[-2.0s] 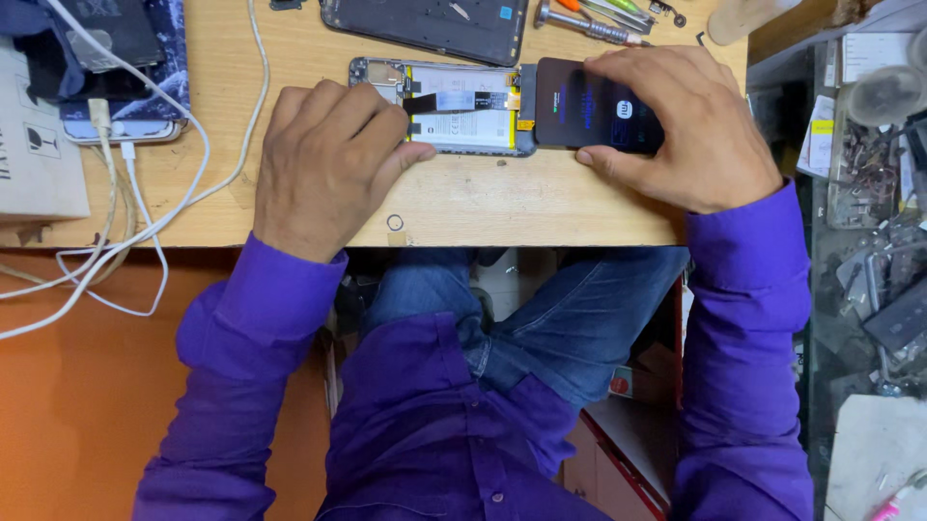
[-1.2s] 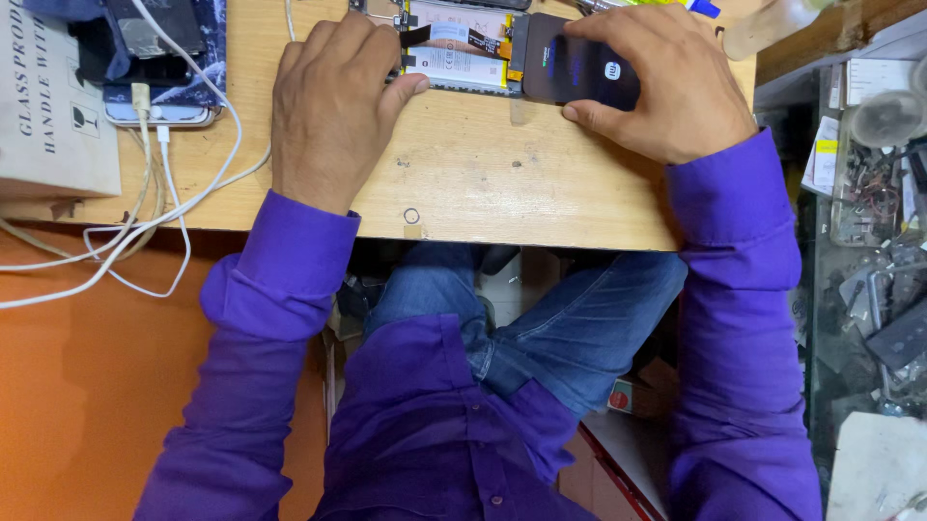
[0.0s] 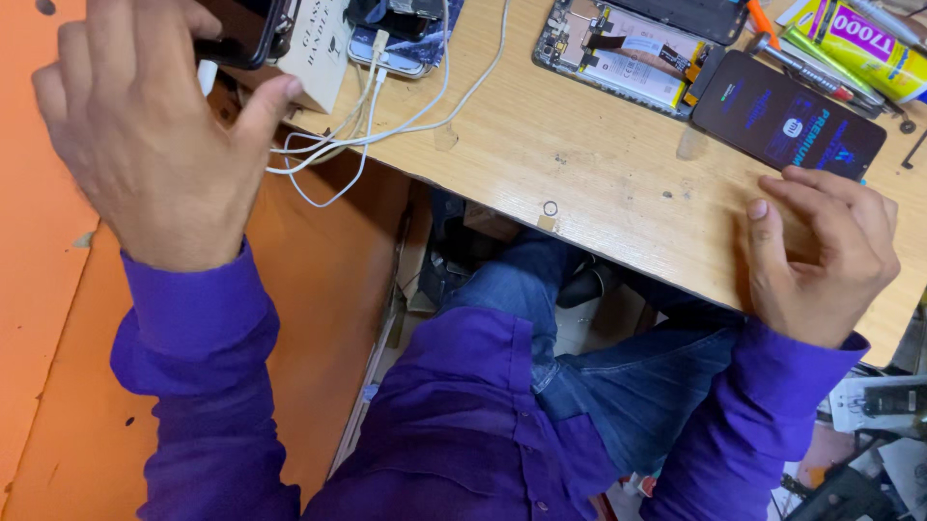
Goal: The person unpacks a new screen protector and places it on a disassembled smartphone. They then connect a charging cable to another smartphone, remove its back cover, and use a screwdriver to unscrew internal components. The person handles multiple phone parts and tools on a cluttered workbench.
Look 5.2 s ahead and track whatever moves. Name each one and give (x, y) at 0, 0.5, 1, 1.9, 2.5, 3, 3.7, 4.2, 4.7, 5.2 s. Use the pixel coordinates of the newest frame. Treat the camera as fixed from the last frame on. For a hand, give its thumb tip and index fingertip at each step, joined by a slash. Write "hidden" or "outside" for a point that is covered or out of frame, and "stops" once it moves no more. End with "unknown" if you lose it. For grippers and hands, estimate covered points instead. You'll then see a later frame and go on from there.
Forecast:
black smartphone with cracked screen: (239, 26) hidden hidden (635, 215) (622, 228) (640, 229) (645, 233) (640, 237) (639, 237) (653, 234)
white charging cable: (348, 140) (348, 140) (363, 173) (390, 229) (397, 211) (405, 207) (414, 200) (418, 202) stops
left hand: (259, 106)/(202, 59) (298, 47)/(211, 16) unknown
right hand: (770, 230)/(774, 209) (757, 233)/(753, 222) (395, 23)/(362, 12) (613, 269)/(674, 211) (607, 282)/(668, 220) (685, 284)/(638, 193) (685, 274)/(607, 211) (682, 278)/(613, 203) (682, 283)/(612, 205) (696, 280)/(629, 207)

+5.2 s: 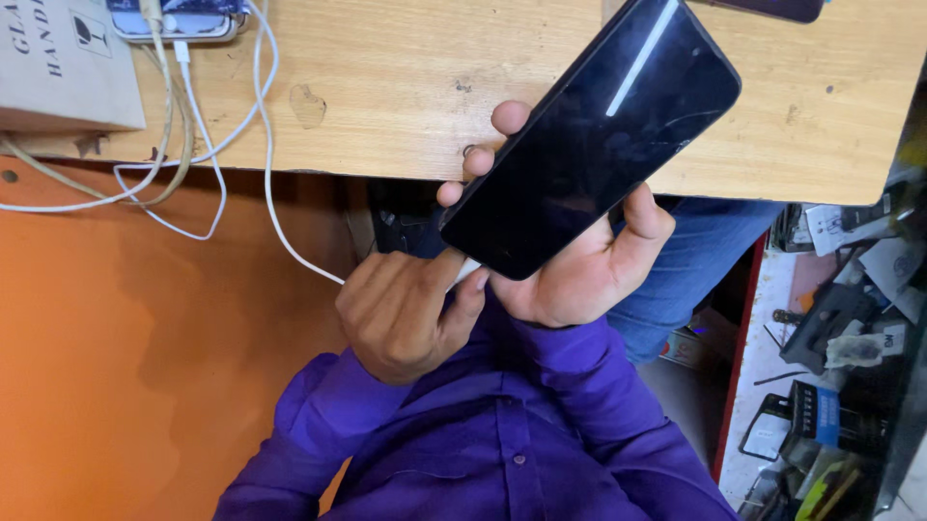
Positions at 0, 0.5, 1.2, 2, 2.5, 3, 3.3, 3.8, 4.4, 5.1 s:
black smartphone with cracked screen: (589, 137) (580, 142) (574, 156) (624, 172) (718, 192) (724, 183) (723, 181) (721, 178) (731, 176) (702, 196)
dark phone back cover: hidden hidden hidden hidden (705, 180) (713, 173) (717, 172) (715, 169) (724, 169) (635, 126)
white charging cable: (272, 217) (270, 212) (271, 213) (278, 174) stops
left hand: (482, 262)/(462, 241) (472, 260)/(454, 243) (471, 266)/(453, 247) (522, 288)/(503, 250) (588, 288)/(615, 258) (597, 269)/(628, 226) (589, 259)/(618, 221) (606, 265)/(646, 217) (594, 267)/(642, 223) (549, 230)/(550, 164)
right hand: (652, 182)/(550, 114) (642, 195)/(533, 116) (653, 208)/(542, 108) (676, 193)/(652, 128) (744, 204)/(764, 105) (757, 187)/(786, 106) (758, 177)/(794, 110) (773, 175)/(759, 104) (788, 177)/(755, 97) (795, 184)/(721, 86)

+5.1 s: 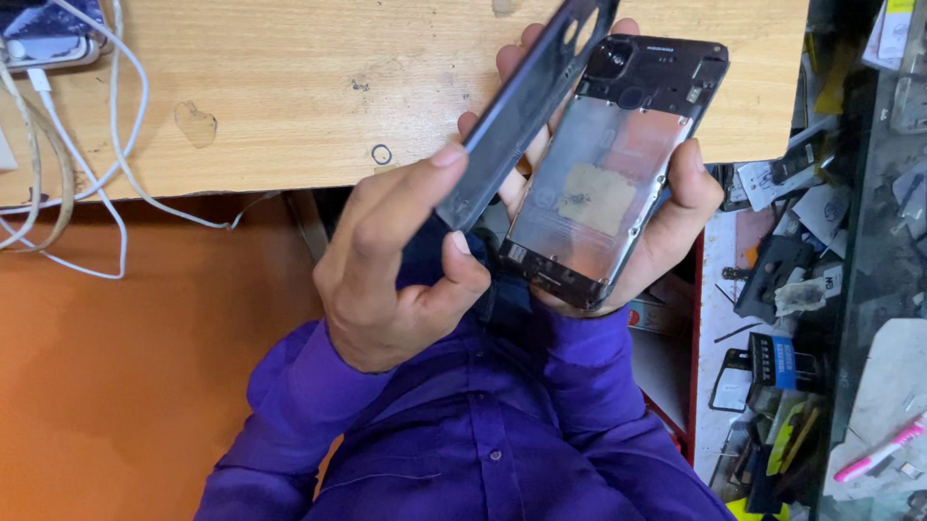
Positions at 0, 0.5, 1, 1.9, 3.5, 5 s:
black smartphone with cracked screen: (614, 171) (618, 155) (590, 104) (578, 120) (610, 138) (573, 132)
dark phone back cover: (524, 104) (312, 121) (316, 144) (343, 99) (473, 45) (460, 51)
left hand: (459, 225)/(430, 157) (331, 257)/(229, 215) (388, 254)/(310, 234) (471, 198)/(429, 158) (547, 196)/(518, 88) (467, 166)/(426, 91)
right hand: (699, 151)/(622, 50) (683, 101)/(561, 58) (564, 102)/(553, 28) (575, 182)/(568, 85) (598, 194)/(609, 130) unknown

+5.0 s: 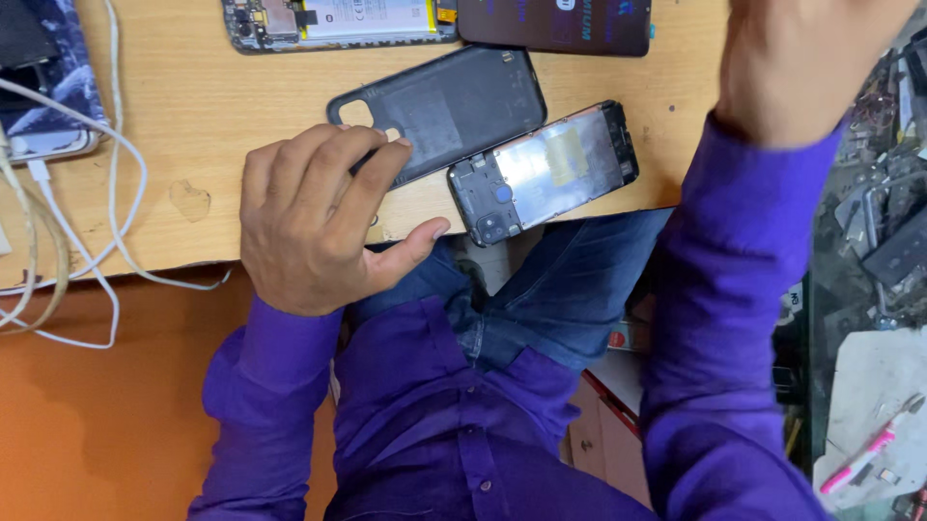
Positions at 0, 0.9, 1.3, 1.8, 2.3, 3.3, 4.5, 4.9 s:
black smartphone with cracked screen: (543, 172) (543, 172) (543, 172) (526, 171) (549, 150) (519, 181) (529, 177) (547, 168)
silver precision screwdriver: hidden (558, 106) (539, 125) (522, 138) (534, 156) (512, 128) (618, 97) (674, 70)
left hand: (440, 215)/(396, 153) (444, 211)/(392, 151) (434, 203)/(383, 157) (455, 226)/(411, 163) (522, 262)/(497, 210) (480, 243)/(474, 189) (506, 204)/(480, 158) (468, 129)/(459, 119)

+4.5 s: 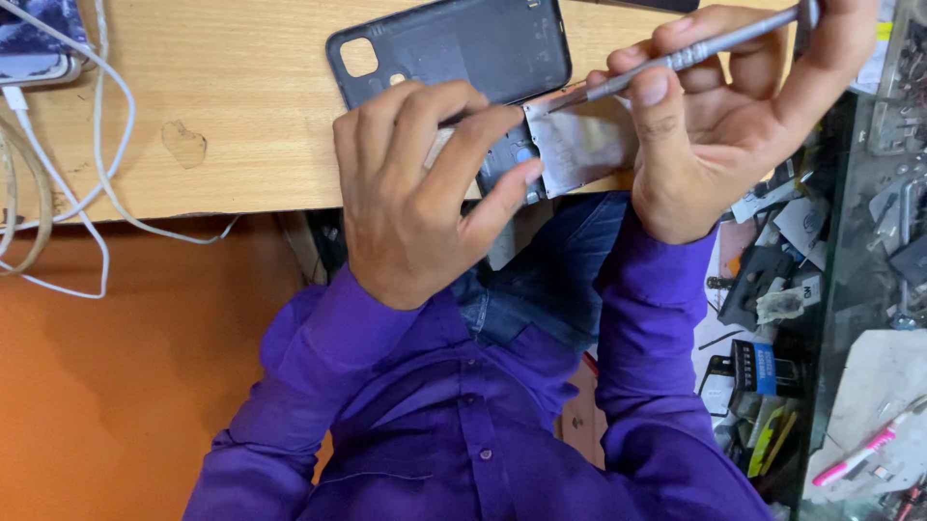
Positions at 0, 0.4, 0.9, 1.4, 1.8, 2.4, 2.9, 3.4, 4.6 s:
black smartphone with cracked screen: (565, 148) (588, 137) (588, 129) (582, 130) (581, 129) (586, 128) (590, 126) (599, 122) (588, 121)
silver precision screwdriver: (681, 59) (747, 33) (728, 26) (752, 22) (744, 23) (714, 29) (748, 14) (756, 13) (792, 17)
left hand: (536, 176)/(512, 120) (502, 84)/(493, 72) (553, 190)/(545, 132) (549, 199)/(533, 144) (548, 194)/(532, 143) (549, 195)/(541, 137) (555, 204)/(547, 138) (595, 163)/(574, 132) (472, 58)/(483, 26)
right hand: (624, 80)/outside (783, 36)/outside (697, 39)/outside (713, 37)/outside (707, 38)/outside (721, 23)/outside (771, 3)/outside (744, 10)/outside (768, 25)/outside

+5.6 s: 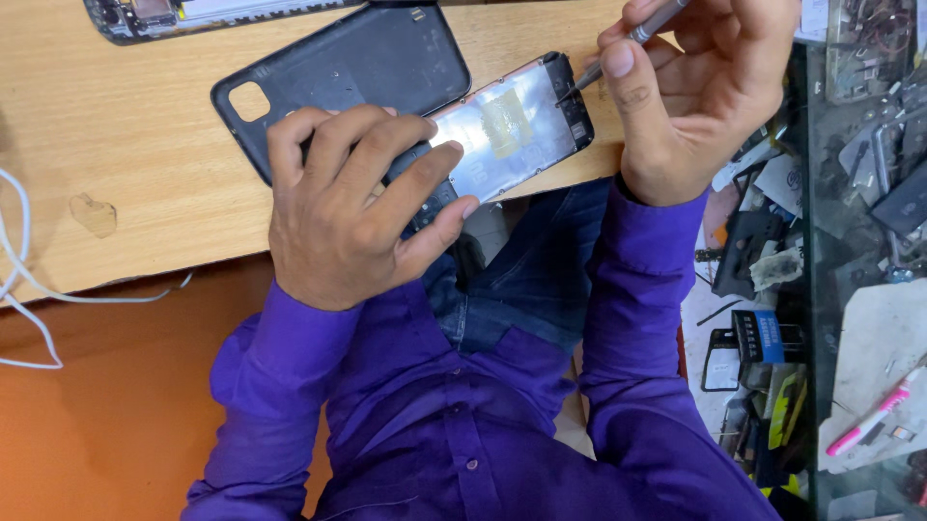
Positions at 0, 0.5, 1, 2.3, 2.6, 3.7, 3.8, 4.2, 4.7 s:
black smartphone with cracked screen: (490, 140) (489, 140) (497, 141) (518, 127) (523, 134) (490, 134) (488, 132) stops
silver precision screwdriver: (637, 35) (635, 35) (629, 81) (653, 62) (671, 66) (674, 100) (674, 101) (656, 129) (643, 108)
left hand: (462, 203)/(443, 157) (465, 206)/(442, 156) (471, 208)/(454, 153) (546, 150)/(543, 114) (566, 141)/(557, 100) (479, 219)/(464, 155) (472, 215)/(460, 154) (472, 210)/(458, 155) (474, 204)/(458, 154)
right hand: (616, 45)/outside (611, 48)/outside (598, 87)/(688, 31) (621, 71)/outside (623, 74)/(756, 3) (636, 112)/(765, 56) (635, 114)/(767, 57) (620, 139)/(723, 97) (634, 117)/(703, 85)

